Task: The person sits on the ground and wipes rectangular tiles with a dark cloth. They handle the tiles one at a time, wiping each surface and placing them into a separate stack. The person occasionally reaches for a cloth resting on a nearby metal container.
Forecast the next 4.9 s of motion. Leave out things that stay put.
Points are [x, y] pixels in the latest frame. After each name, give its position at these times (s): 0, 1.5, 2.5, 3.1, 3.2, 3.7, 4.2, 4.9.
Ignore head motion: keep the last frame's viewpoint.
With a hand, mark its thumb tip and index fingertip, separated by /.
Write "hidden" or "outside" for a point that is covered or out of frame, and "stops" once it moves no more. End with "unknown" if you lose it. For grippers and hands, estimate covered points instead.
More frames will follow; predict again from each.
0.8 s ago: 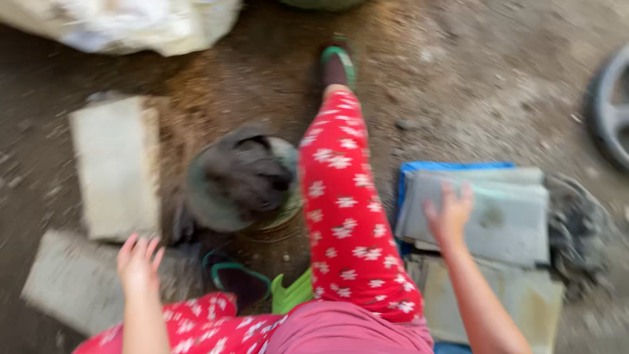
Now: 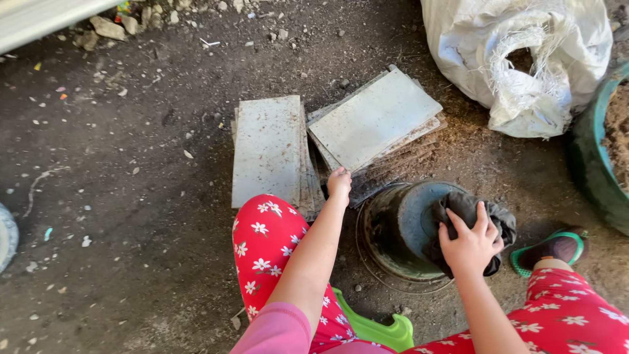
dark cloth: [472, 228] [457, 225] [390, 208] [577, 183] [525, 163] [496, 186] [405, 223] [448, 208]
thin gray rectangular tile: [374, 119] [374, 107] [439, 207] [426, 223] [428, 226] [419, 231] [435, 216] [432, 219]
left hand: [351, 159]/[346, 155] [368, 143]/[358, 132] [362, 228]/[363, 221] [359, 233]/[360, 233] [359, 225]/[361, 229] [364, 235]/[363, 231] [361, 231]/[362, 224] [389, 285]/[390, 279]
right hand: [441, 224]/[449, 210] [435, 227]/[442, 211] [375, 230]/[369, 213] [551, 189]/[550, 170] [517, 177]/[511, 159] [480, 187]/[473, 176] [388, 239]/[380, 227] [471, 232]/[462, 208]

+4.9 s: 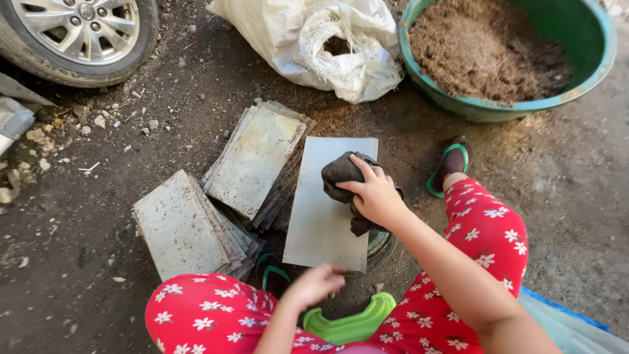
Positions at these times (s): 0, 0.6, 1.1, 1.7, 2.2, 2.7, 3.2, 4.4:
dark cloth: [354, 185] [409, 152] [383, 161] [372, 155] [319, 199] [408, 154] [322, 118] [413, 138]
thin gray rectangular tile: [330, 205] [336, 209] [336, 206] [341, 215] [340, 201] [336, 195] [318, 164] [323, 155]
left hand: [341, 277]/[342, 271] [347, 172]/[344, 137] [284, 185]/[265, 188] [287, 233]/[286, 239] [287, 235]/[284, 242] [290, 225]/[282, 229] [264, 178]/[260, 171] [265, 201]/[262, 194]
right hand: [362, 196]/[344, 183] [410, 160]/[397, 138] [381, 164]/[369, 147] [358, 171]/[347, 161] [317, 216]/[301, 208] [397, 154]/[391, 141] [332, 140]/[307, 124] [408, 114]/[407, 105]

